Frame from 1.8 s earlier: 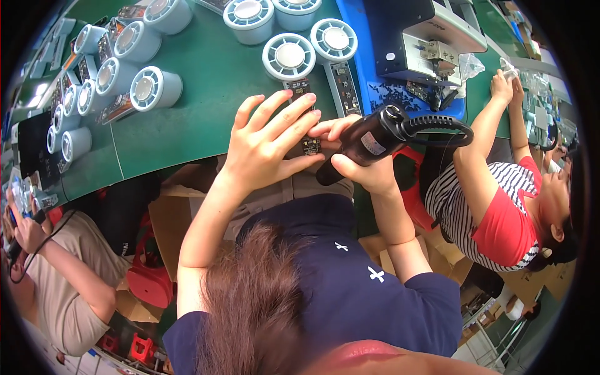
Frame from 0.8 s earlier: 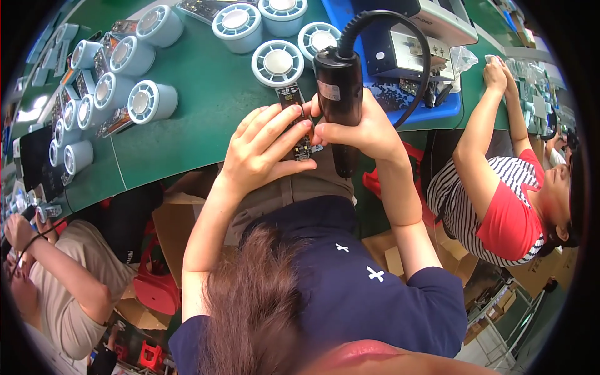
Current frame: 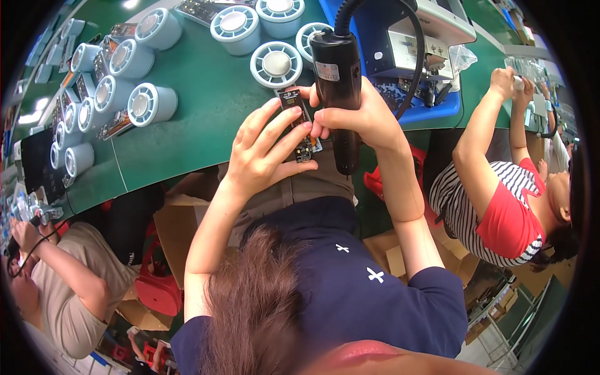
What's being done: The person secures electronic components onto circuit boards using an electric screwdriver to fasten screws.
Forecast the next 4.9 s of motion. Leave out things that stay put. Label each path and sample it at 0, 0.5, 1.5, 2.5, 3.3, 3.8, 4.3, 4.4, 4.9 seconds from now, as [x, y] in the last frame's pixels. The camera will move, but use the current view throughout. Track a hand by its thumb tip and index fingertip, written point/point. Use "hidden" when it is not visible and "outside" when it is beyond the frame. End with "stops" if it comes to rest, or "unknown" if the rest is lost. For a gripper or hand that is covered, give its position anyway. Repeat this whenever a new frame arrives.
black electric screwdriver: [338, 89] [379, 108] [447, 189] [529, 83] [397, 30] [388, 28] [531, 108] [536, 104] [507, 100]
light blue handheld fan with exposed circuit board: [284, 89] [283, 87] [289, 86] [304, 88] [290, 86] [288, 86] [305, 87] [308, 87] [303, 88]
left hand: [312, 155]/[310, 124] [323, 144]/[313, 112] [314, 144]/[320, 109] [327, 141]/[336, 115] [312, 139]/[317, 110] [311, 141]/[317, 112] [328, 143]/[339, 117] [331, 143]/[343, 118] [324, 142]/[333, 116]
right hand: [317, 120]/[311, 105] [349, 132]/[343, 102] [402, 187]/[437, 152] [514, 62]/[531, 50] [380, 31]/outside [336, 39]/outside [501, 57]/[527, 57] [515, 63]/[535, 69] [516, 83]/[533, 59]

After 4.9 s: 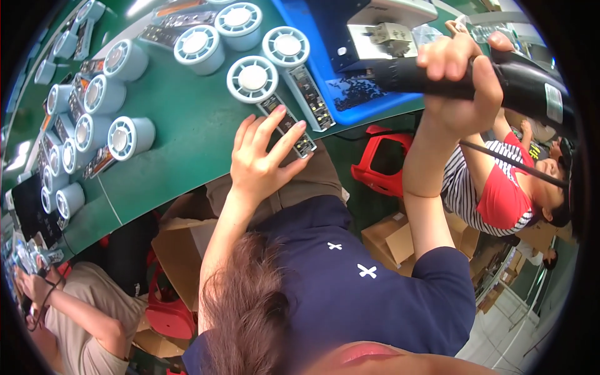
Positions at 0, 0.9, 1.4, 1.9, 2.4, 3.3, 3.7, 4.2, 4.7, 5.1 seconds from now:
black electric screwdriver: [473, 80] [346, 62] [379, 67] [492, 60] [432, 140] [418, 129] [494, 114] [483, 104] [411, 161] [403, 166]
light blue handheld fan with exposed circuit board: [268, 101] [253, 109] [261, 108] [264, 98] [255, 98] [258, 96] [264, 94] [262, 98] [256, 98] [254, 100]
left hand: [299, 151]/[302, 124] [286, 159]/[286, 131] [295, 161]/[299, 133] [303, 145]/[306, 118] [296, 141]/[294, 114] [294, 141]/[294, 113] [304, 142]/[304, 113] [301, 142]/[301, 114] [295, 146]/[292, 116] [294, 148]/[293, 116]
right hand: [482, 60]/[498, 32] [265, 76]/[293, 27] [280, 79]/[304, 27] [479, 36]/[497, 30] [422, 142]/[441, 98] [362, 134]/[379, 96] [497, 99]/[517, 79] [487, 90]/[504, 73] [387, 167]/[410, 122] [362, 170]/[389, 127]

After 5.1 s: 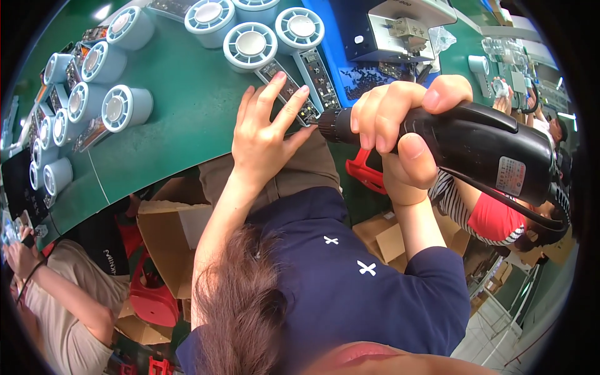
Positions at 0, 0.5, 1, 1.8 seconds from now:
black electric screwdriver: [450, 139] [458, 192] [532, 249] [511, 275]
light blue handheld fan with exposed circuit board: [268, 69] [274, 70] [343, 72] [509, 97]
light blue handheld fan with exposed circuit board: [308, 54] [308, 54] [326, 60] [490, 90]
left hand: [304, 125]/[309, 90] [303, 127]/[318, 90] [381, 135]/[391, 105] [498, 124]/[499, 117]
right hand: [405, 140]/[436, 97] [363, 176]/[417, 153] [512, 252]/[534, 235] [508, 274]/[515, 270]

